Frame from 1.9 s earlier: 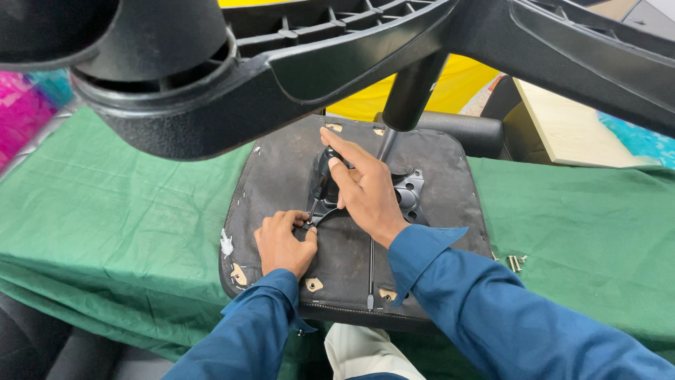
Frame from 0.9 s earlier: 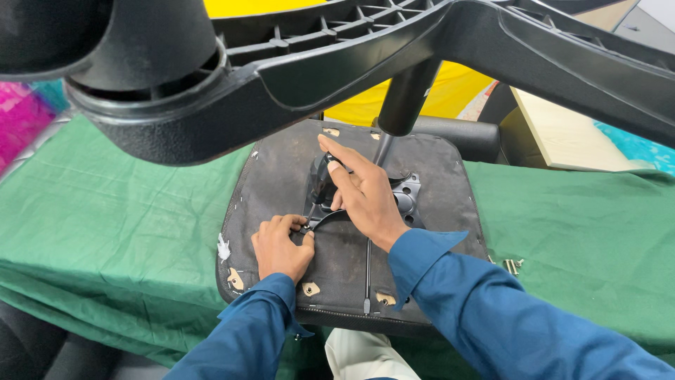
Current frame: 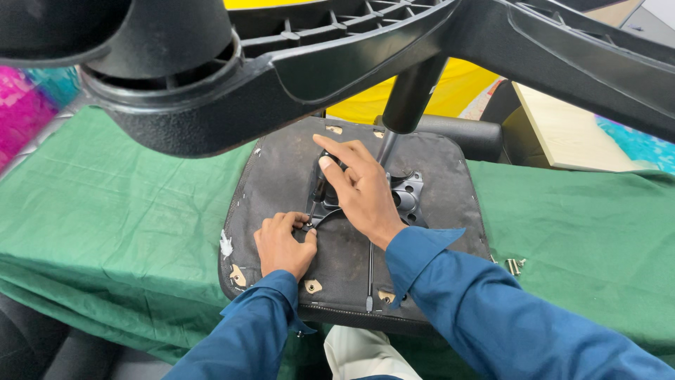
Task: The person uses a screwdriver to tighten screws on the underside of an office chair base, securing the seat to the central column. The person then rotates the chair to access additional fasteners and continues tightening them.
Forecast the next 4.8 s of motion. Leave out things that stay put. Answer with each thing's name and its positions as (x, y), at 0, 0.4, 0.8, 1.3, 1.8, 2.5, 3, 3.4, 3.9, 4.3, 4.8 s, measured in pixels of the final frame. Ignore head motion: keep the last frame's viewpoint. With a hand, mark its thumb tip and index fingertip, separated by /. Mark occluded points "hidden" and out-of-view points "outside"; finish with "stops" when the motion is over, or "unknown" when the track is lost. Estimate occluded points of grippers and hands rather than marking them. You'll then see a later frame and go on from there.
right hand: (325, 165)/(317, 139) (319, 164)/(312, 139) (320, 165)/(313, 136) (320, 164)/(316, 137) (322, 167)/(319, 136) (328, 169)/(324, 138) (326, 171)/(333, 145) (321, 172)/(318, 145) (319, 170)/(317, 142) (317, 170)/(328, 143) (321, 168)/(320, 140)

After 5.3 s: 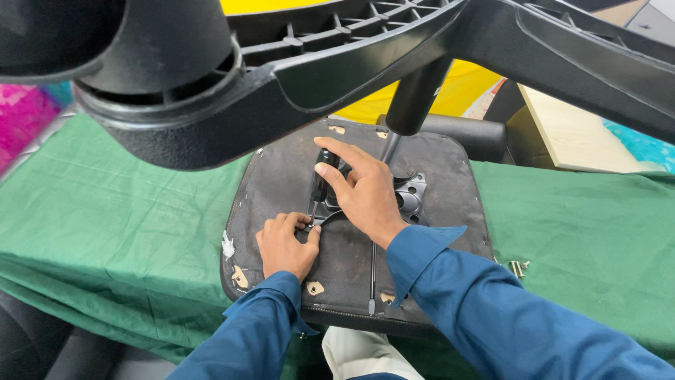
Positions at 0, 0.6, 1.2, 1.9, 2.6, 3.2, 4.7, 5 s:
black-handled screwdriver: (322, 180) (318, 179) (316, 177) (333, 184) (328, 185) (356, 202) (550, 251) (545, 254)
right hand: (320, 169)/(319, 139) (323, 168)/(320, 133) (321, 167)/(313, 137) (325, 176)/(336, 158) (324, 170)/(323, 139) (343, 183)/(356, 188) (552, 261)/(555, 270) (536, 269)/(555, 276)

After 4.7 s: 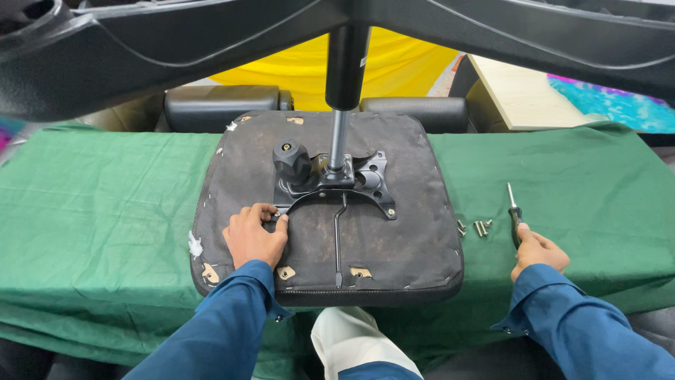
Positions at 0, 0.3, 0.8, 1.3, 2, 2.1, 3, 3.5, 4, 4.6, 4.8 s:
black office chair: (337, 141) (337, 141) (337, 141) (353, 127) (337, 124) (336, 119) (338, 120) (339, 124) (337, 128) stops
left hand: (284, 219)/(274, 213) (284, 219)/(274, 213) (297, 188)/(281, 182) (388, 96)/(359, 84) (359, 87)/(348, 80) (359, 86)/(348, 78) (351, 73)/(340, 68) (357, 75)/(345, 70) (358, 81)/(346, 76) (356, 77)/(342, 71) (354, 77)/(341, 70)
right hand: (521, 226)/(524, 234) (507, 235)/(526, 240) (465, 216)/(471, 215) (418, 211)/(430, 197) (427, 216)/(452, 212) (429, 213)/(452, 213) (448, 182)/(476, 186) (443, 190)/(445, 182) (420, 216)/(431, 204) (448, 213)/(441, 215) (465, 205)/(449, 209)

